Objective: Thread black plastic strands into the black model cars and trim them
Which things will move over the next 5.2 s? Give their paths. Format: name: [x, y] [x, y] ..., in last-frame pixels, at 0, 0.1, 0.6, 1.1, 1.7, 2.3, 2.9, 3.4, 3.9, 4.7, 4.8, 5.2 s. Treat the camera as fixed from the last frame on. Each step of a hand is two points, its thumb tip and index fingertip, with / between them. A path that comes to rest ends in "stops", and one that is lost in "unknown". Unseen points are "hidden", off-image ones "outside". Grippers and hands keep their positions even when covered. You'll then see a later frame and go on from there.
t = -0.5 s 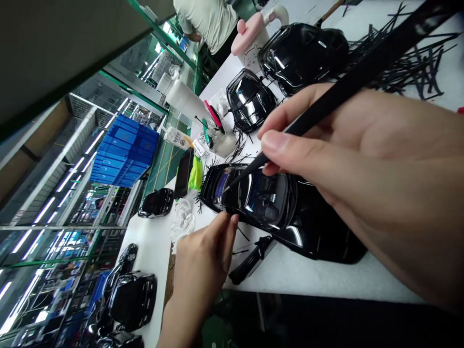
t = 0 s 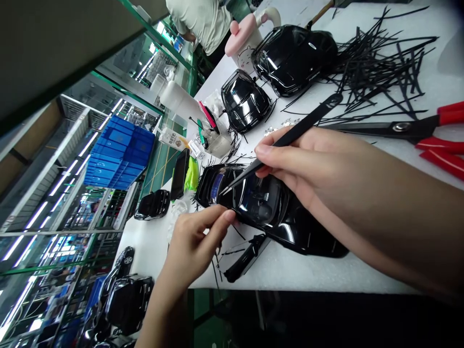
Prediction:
black tweezers: [286, 140] [286, 140] [290, 138] [284, 199] [249, 271] hidden hidden hidden hidden [181, 251] stops
thin black plastic strand: [233, 222] [234, 225] [219, 232] hidden hidden hidden hidden hidden hidden [184, 200] [180, 203] [179, 212]
left hand: [230, 213]/[230, 235] [229, 211]/[232, 233] [214, 245]/[219, 261] [215, 260]/[233, 287] [189, 267]/[219, 295] [217, 227]/[223, 225] [222, 225]/[219, 232] [223, 227]/[231, 234] [212, 215]/[210, 230] [197, 216]/[181, 218] [192, 216]/[178, 219] [187, 213]/[175, 226]
right hand: [256, 152]/[268, 170] [257, 151]/[268, 171] [239, 175]/[242, 176] [232, 224]/[226, 223] [241, 251]/[229, 259] [246, 242]/[244, 230] [268, 223]/[261, 220] unknown

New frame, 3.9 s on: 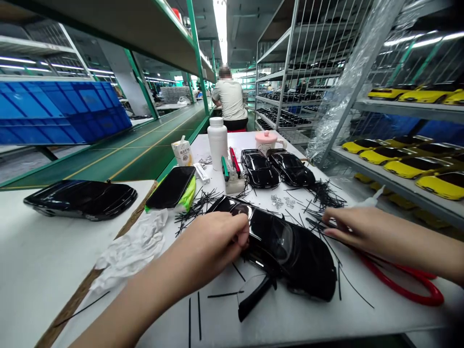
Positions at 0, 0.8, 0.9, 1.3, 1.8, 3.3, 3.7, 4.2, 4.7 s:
black tweezers: [330, 230] [304, 232] stops
thin black plastic strand: hidden [259, 208] [259, 208] [262, 214] [263, 214] [259, 215] [261, 223] [259, 233] [256, 242]
left hand: [238, 235]/[236, 248] [261, 224]/[239, 221] [262, 222]/[236, 221] [261, 218]/[233, 226] [264, 221]/[234, 227] [263, 219]/[233, 227] [258, 227]/[242, 237] [240, 240]/[246, 248] [246, 244]/[248, 251]
right hand: [319, 221]/[325, 227] [271, 194]/[274, 191] [269, 191]/[274, 191] [259, 206]/[273, 215] [259, 205]/[272, 218] [255, 211]/[263, 216] [261, 220]/[272, 234] [274, 227]/[285, 241] [287, 253]/[298, 264]

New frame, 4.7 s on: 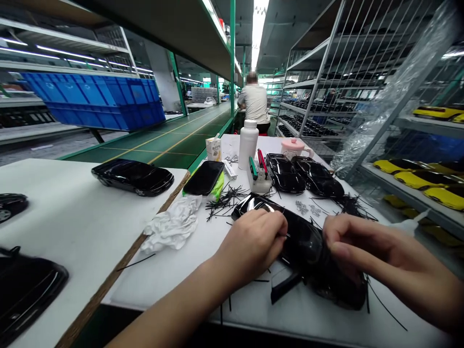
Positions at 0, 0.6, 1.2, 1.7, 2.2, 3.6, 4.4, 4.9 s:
red-handled scissors: [369, 236] [369, 236] [369, 236] [369, 236] [369, 236] [382, 247] [389, 250] [376, 258]
thin black plastic strand: [288, 236] [280, 237] hidden hidden hidden hidden [295, 224] [296, 227]
left hand: [277, 237]/[280, 242] [273, 238]/[274, 246] [277, 238]/[276, 224] [278, 240]/[276, 219] [278, 245]/[293, 240] [282, 233]/[276, 225] [292, 225]/[278, 224] [294, 228]/[280, 225]
right hand: [327, 246]/[334, 260] [289, 242]/[282, 241] [304, 259]/[300, 272] [321, 260]/[310, 276] [295, 260]/[298, 278] [403, 272]/[389, 257] [400, 270]/[406, 276] unknown

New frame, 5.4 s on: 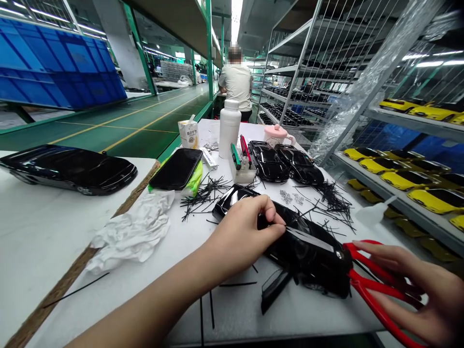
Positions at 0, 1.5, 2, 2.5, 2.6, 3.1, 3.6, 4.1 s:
red-handled scissors: [352, 261] hidden [375, 251] stops
translucent glue bottle: [372, 215] [372, 215] [360, 227] [320, 270] [292, 269] [273, 266] [288, 277] [288, 280]
thin black plastic strand: [286, 227] [282, 220] [277, 225] [266, 216] [266, 219] hidden hidden hidden
left hand: [282, 227]/[267, 224] [280, 222]/[263, 219] [274, 218]/[259, 217] [267, 221]/[254, 217] [267, 221]/[255, 218] [264, 217]/[260, 223] stops

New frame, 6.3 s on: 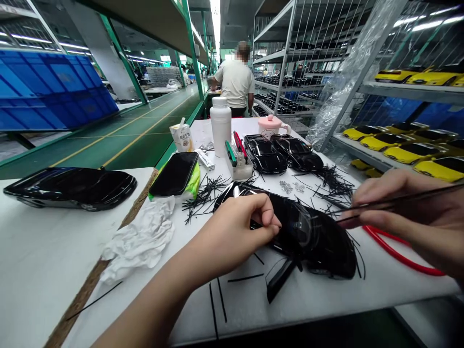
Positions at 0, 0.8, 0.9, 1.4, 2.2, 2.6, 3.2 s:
black tweezers: [402, 201] [359, 214] [355, 209] [349, 229] [353, 250] stops
left hand: [276, 230]/[265, 228] [278, 232]/[265, 230] [272, 228]/[260, 225] [266, 234]/[266, 216] [261, 232]/[267, 217] [262, 230]/[266, 217] [263, 228]/[266, 216]
right hand: [354, 212]/[358, 205] [316, 223]/[319, 226] [316, 224]/[317, 223] [302, 247]/[309, 252] [299, 255]/[312, 261] [296, 252]/[310, 258] [297, 251]/[309, 258]

